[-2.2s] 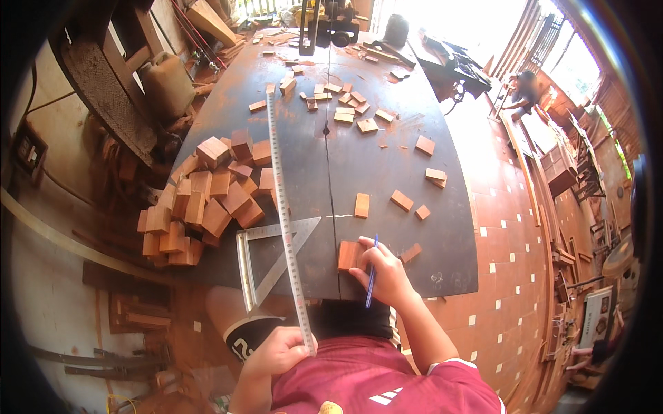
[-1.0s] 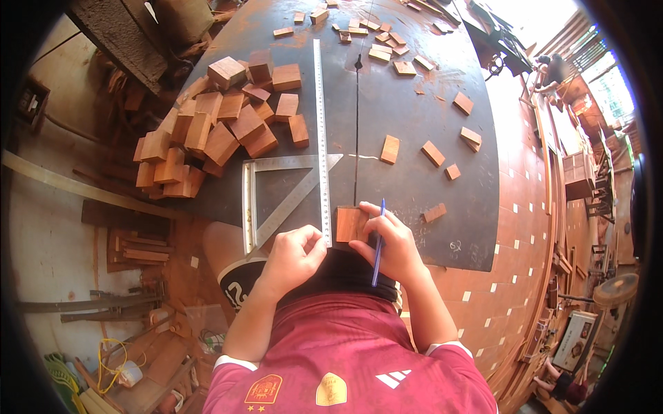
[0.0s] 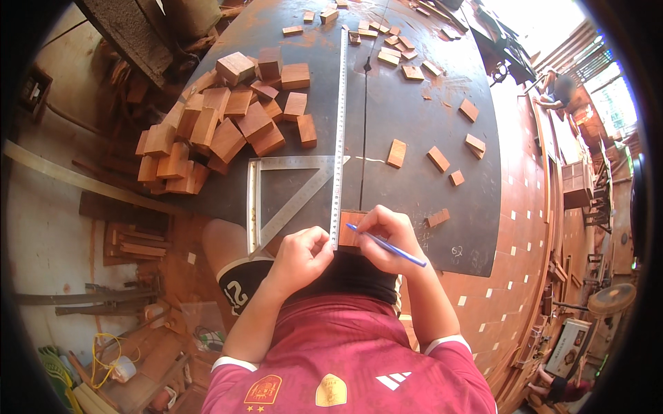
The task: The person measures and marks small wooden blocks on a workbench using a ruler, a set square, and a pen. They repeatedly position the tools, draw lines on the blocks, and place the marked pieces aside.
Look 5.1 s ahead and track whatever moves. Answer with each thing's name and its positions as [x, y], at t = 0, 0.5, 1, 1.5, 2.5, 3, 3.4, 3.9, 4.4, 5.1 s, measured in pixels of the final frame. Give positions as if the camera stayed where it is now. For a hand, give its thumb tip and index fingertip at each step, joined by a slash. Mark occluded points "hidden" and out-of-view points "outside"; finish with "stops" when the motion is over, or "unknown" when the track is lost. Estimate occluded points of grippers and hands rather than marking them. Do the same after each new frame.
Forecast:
left hand: [331, 244]/[326, 245] [333, 243]/[329, 243] [333, 242]/[329, 243] [333, 241]/[330, 242] [333, 242]/[329, 243] [333, 242]/[330, 241] [333, 241]/[330, 242] [333, 241]/[330, 242] [333, 239]/[329, 239] [244, 227]/[249, 236]
right hand: [361, 236]/[364, 232] [354, 235]/[363, 233] [353, 238]/[364, 237] [353, 239]/[362, 237] [352, 240]/[364, 239] [353, 239]/[365, 238] [348, 228]/[363, 230] [345, 228]/[366, 231] [351, 226]/[365, 229] [353, 251]/[358, 218]

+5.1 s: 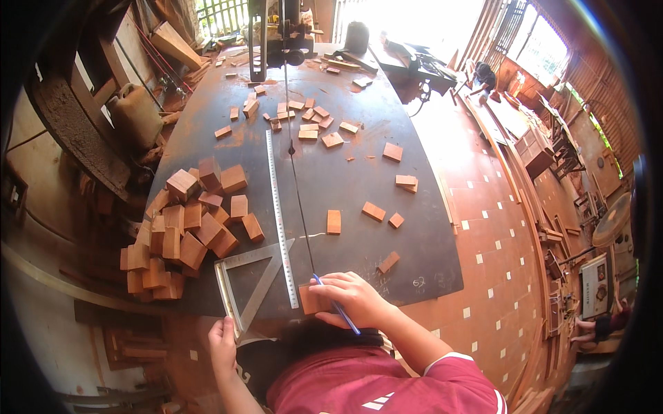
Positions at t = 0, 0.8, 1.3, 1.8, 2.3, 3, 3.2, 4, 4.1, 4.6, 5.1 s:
metal triangular set square: [264, 285] [250, 299] [275, 299] [296, 297] [303, 298] stops
blue ballpoint pen: [337, 305] [340, 300] [337, 301] [360, 306] [349, 299] [345, 293] [345, 292] [343, 292] [343, 292] [343, 292] [342, 321]
left hand: [227, 318]/[235, 324] [230, 335]/[235, 344] [258, 335]/[267, 344] [277, 333]/[285, 342] [289, 334]/[292, 343] [294, 335]/[296, 342] stops
right hand: [320, 314]/[313, 287] [322, 312]/[324, 278] [318, 309]/[322, 278] [332, 293]/[330, 279] [325, 291]/[333, 290] [318, 284]/[332, 288] [318, 284]/[333, 288] [316, 284]/[331, 287] [316, 284]/[330, 287] [320, 286]/[330, 287] [319, 317]/[329, 315]

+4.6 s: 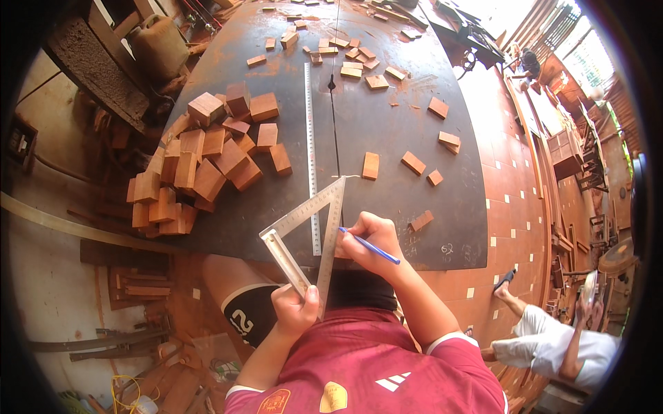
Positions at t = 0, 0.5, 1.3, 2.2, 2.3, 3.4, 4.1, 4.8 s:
metal triangular set square: [329, 246] [331, 246] [340, 245] [339, 249] [339, 250] [300, 218] [298, 223] [298, 223]
blue ballpoint pen: [370, 245] [365, 277] [383, 246] [379, 258] [379, 262] [402, 277] stops
reddish wooden block: [341, 243] [341, 243] [341, 243] [341, 243] [341, 243] [341, 243] [303, 221] [340, 236]
left hand: [314, 285]/[309, 298] [314, 285]/[309, 297] [323, 287]/[322, 294] [323, 290]/[323, 298] [323, 290]/[323, 298] [329, 269]/[307, 233] [267, 227]/[304, 204] [347, 255]/[328, 211]
right hand: [346, 234]/[357, 237] [340, 269]/[351, 269] [359, 234]/[366, 239] [353, 247]/[363, 250] [353, 252]/[362, 254] [397, 252]/[403, 254] stops

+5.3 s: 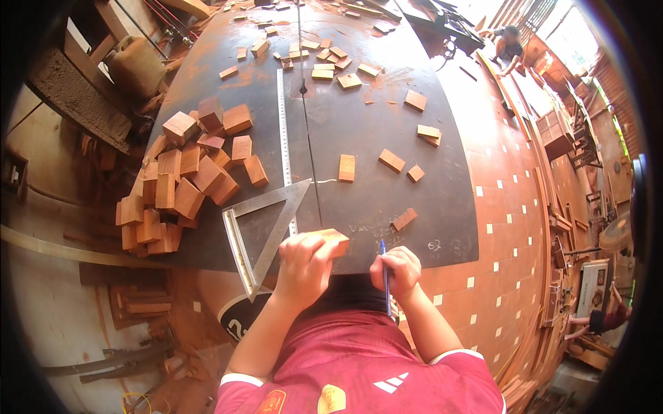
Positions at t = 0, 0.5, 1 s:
reddish wooden block: [329, 243] [321, 255] [320, 254]
left hand: [330, 259]/[334, 242] [319, 276]/[309, 244] [276, 261]/[266, 258]

